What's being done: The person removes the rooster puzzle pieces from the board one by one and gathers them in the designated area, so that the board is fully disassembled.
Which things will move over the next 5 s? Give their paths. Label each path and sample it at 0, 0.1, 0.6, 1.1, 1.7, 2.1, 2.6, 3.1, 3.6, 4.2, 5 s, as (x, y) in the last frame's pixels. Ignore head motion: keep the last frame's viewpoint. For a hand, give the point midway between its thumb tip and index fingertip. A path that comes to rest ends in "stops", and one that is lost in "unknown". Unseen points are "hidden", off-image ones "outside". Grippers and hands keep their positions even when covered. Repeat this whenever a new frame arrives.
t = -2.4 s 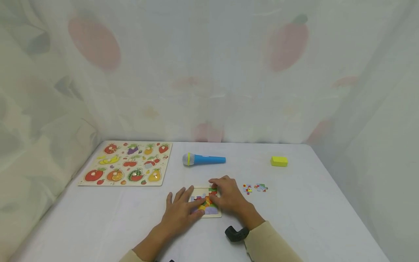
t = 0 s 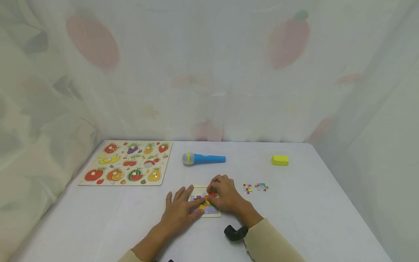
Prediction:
red and green jigsaw piece: (213, 194) (212, 192) (213, 194) (213, 193) (213, 190) (213, 188) (215, 186) (225, 178) (254, 178) (279, 181) (277, 188)
right hand: (202, 197) (202, 195) (203, 197) (203, 197) (203, 191) (204, 188) (210, 180) (223, 174) (251, 171) (273, 174) (269, 181)

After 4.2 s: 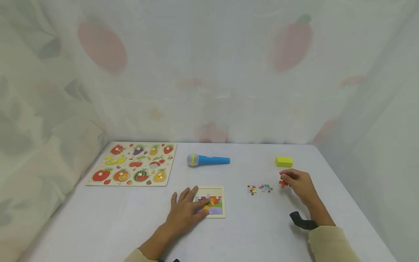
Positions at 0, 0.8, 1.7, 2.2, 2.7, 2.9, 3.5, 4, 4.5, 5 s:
right hand: (277, 176) (273, 182) (273, 172) (254, 174) (226, 174) (215, 176) (199, 189) (196, 199) stops

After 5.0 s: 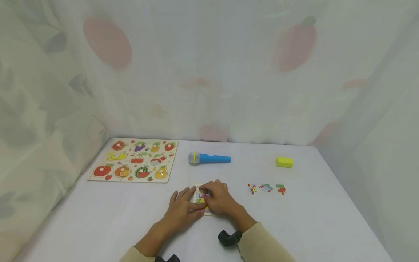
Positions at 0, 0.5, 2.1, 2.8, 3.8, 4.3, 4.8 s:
blue, purple and green jigsaw piece: (202, 198) (202, 197) (202, 198) (202, 196) (206, 184) (212, 182) (229, 180)
right hand: (197, 194) (197, 197) (197, 195) (197, 195) (204, 182) (211, 180) (228, 177)

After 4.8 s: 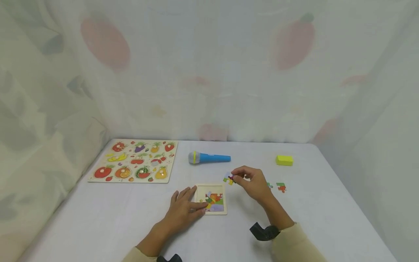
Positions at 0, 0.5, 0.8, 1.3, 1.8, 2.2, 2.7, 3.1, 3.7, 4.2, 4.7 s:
blue, purple and green jigsaw piece: (229, 179) (249, 177) (258, 180) (258, 196) (255, 205) stops
right hand: (228, 176) (249, 174) (258, 176) (257, 194) (254, 202) (253, 195) (256, 186) (254, 183) (238, 178) (220, 177) (209, 182)

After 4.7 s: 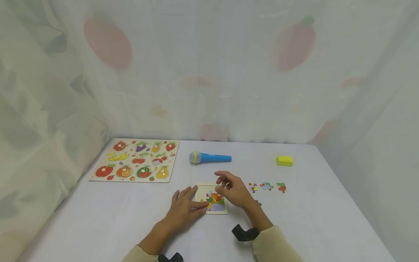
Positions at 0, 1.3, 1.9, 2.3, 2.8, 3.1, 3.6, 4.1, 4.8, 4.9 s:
multicolored rooster wing jigsaw piece: (211, 197) (212, 197) (211, 196) (211, 196) (212, 193) (215, 186) (227, 182) (252, 183) (275, 196) (275, 199)
right hand: (210, 182) (204, 196) (205, 193) (206, 194) (208, 187) (212, 182) (225, 179) (251, 181) (273, 193) (272, 196)

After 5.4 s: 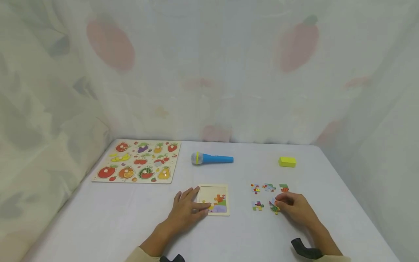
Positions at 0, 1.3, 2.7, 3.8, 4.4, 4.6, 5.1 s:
right hand: (271, 203) (264, 182) (216, 190) (211, 202) (210, 200) (210, 202) (211, 197)

